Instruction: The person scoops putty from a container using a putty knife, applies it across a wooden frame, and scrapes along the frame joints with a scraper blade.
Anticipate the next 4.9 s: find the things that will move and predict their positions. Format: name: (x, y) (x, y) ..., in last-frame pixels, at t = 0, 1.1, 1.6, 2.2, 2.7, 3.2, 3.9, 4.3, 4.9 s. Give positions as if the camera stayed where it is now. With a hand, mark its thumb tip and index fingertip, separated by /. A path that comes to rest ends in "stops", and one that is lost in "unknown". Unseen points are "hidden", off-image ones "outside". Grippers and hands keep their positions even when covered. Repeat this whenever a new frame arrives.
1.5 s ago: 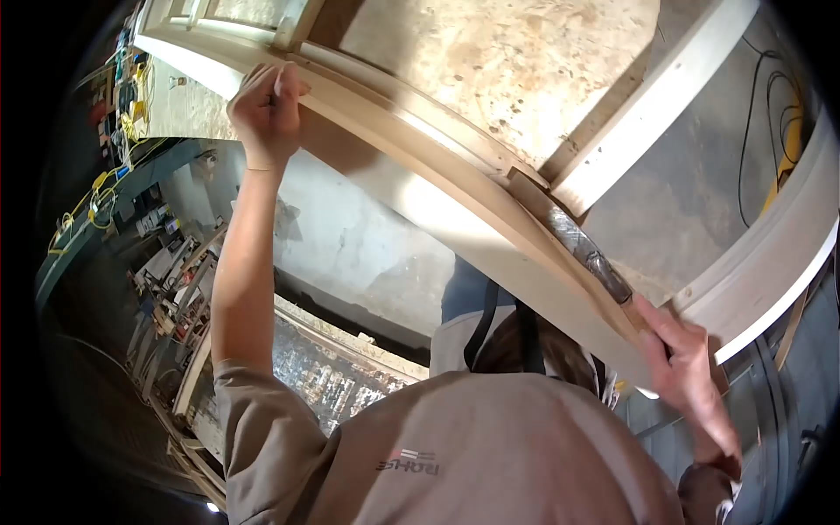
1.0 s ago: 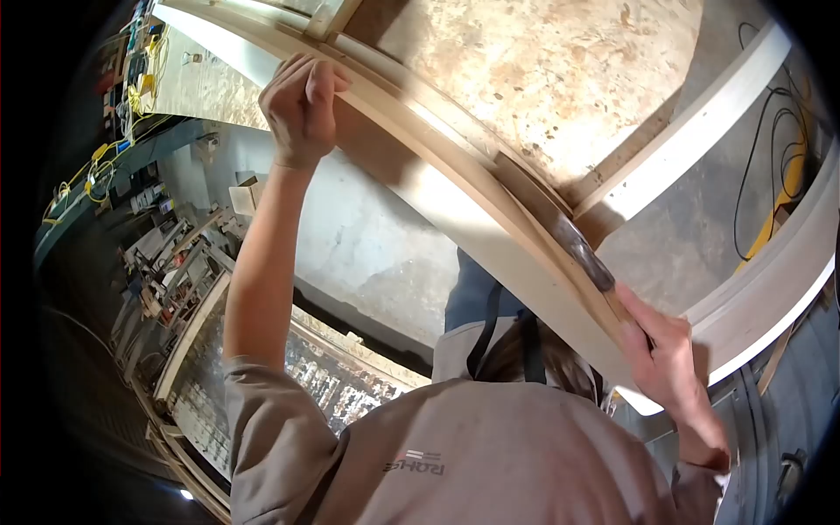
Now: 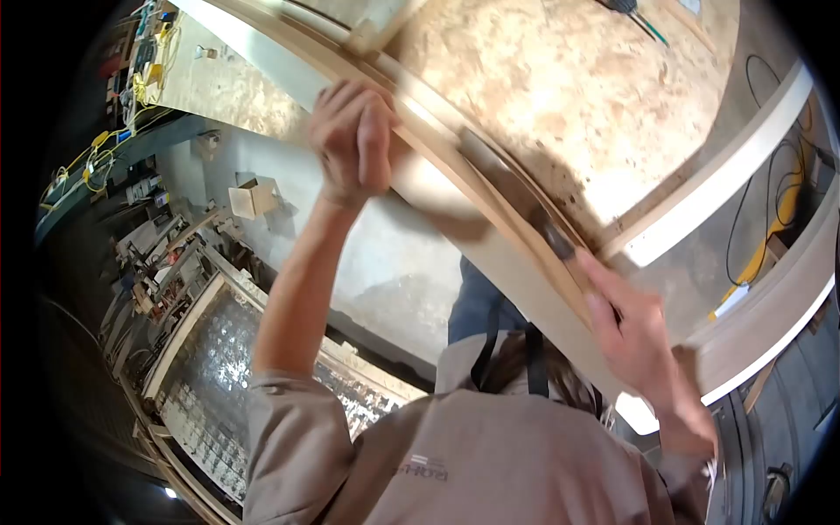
long scraper blade with wooden handle: (556, 239) (506, 184) (446, 130) (414, 109) (384, 81) (360, 66) (334, 43) (319, 35) (318, 36)
left hand: (382, 117)/(380, 125) (264, 20)/(283, 37) (253, 23)/(283, 40) (256, 32)/(275, 42) (230, 12)/(245, 19) stops
right hand: (600, 301)/(587, 261) (560, 247)/(545, 204) (494, 186)/(479, 150) (459, 155)/(444, 115) (428, 123)/(406, 80) (397, 102)/(378, 60) (354, 62)/(347, 41) (332, 52)/(331, 29) (330, 53)/(327, 29)

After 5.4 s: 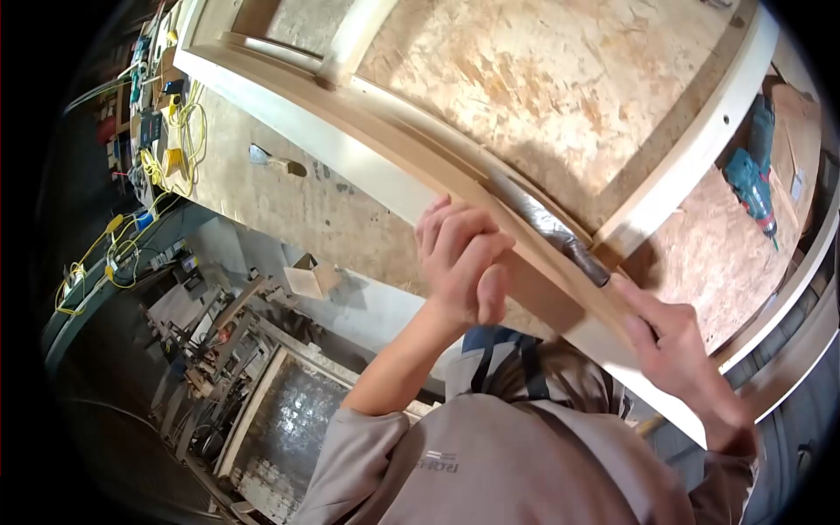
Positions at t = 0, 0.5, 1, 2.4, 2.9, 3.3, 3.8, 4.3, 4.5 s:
long scraper blade with wooden handle: (587, 262) (557, 241) (436, 146) (334, 107) (346, 116) (333, 107) (285, 82) stops
large wooden frame with crossbars: (715, 125) (715, 125) (715, 125) (715, 125) (715, 125) (715, 125) (715, 125) outside outside
left hand: (501, 265)/(499, 243) (276, 91)/(291, 91) (267, 101)/(286, 92) (204, 65)/(211, 64) (200, 73)/(213, 73) (202, 76)/(212, 75) (178, 63)/(172, 61) (174, 61)/(185, 64) (175, 62)/(186, 65)
right hand: (627, 311)/(615, 272) (604, 295)/(588, 254) (497, 196)/(470, 151) (353, 134)/(346, 100) (372, 138)/(356, 107) (352, 132)/(345, 103) (301, 97)/(292, 75) (280, 99)/(283, 79) (283, 101)/(284, 79)

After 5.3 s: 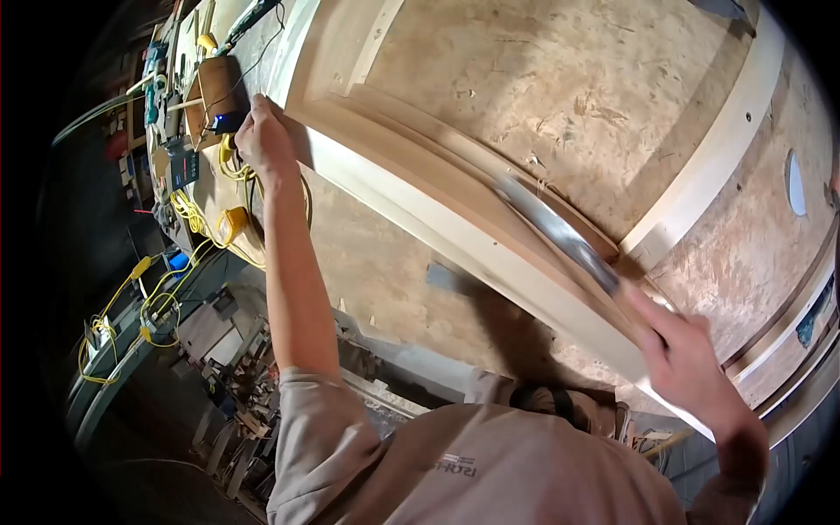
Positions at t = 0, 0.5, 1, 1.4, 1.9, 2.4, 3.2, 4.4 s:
long scraper blade with wooden handle: (600, 272) (536, 210) (438, 144) (401, 128) (445, 102) (405, 122) (540, 72) (536, 85)
large wooden frame with crossbars: (748, 197) (731, 137) (729, 128) (733, 124) (754, 115) (746, 116) (757, 165) (754, 208)
left hand: (254, 96)/(276, 107) (251, 104)/(275, 116) (254, 103)/(274, 116) (253, 104)/(274, 112) (251, 105)/(274, 113) (253, 105)/(275, 115) (263, 106)/(281, 106) (526, 342)/(535, 332)
right hand: (644, 327)/(630, 285) (575, 248)/(546, 194) (452, 173)/(432, 132) (410, 155)/(391, 121) (472, 159)/(458, 117) (416, 160)/(408, 122) (589, 138)/(588, 116) (648, 407)/(674, 395)

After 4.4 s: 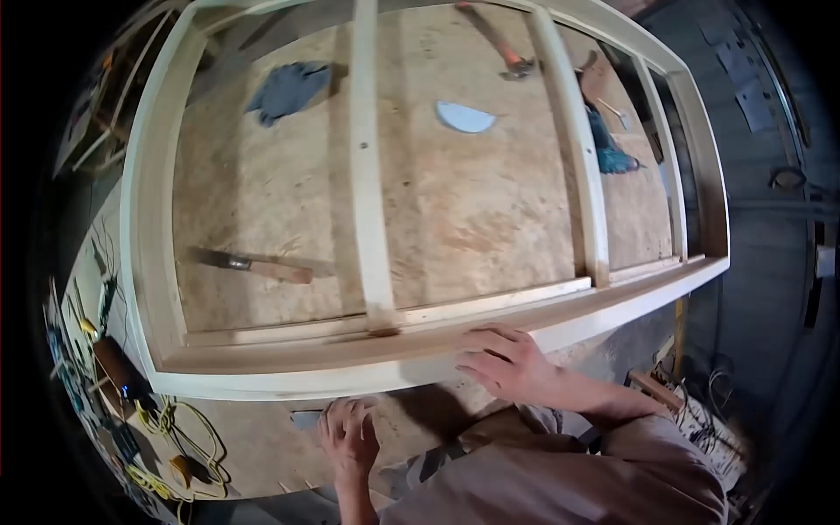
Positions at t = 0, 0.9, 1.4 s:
large wooden frame with crossbars: (486, 164) (439, 226) (448, 214)
left hand: (360, 416)/(355, 405) (312, 399)/(318, 333) (314, 402)/(316, 347)
right hand: (466, 379)/(462, 352) (542, 326)/(537, 313) (548, 335)/(537, 316)

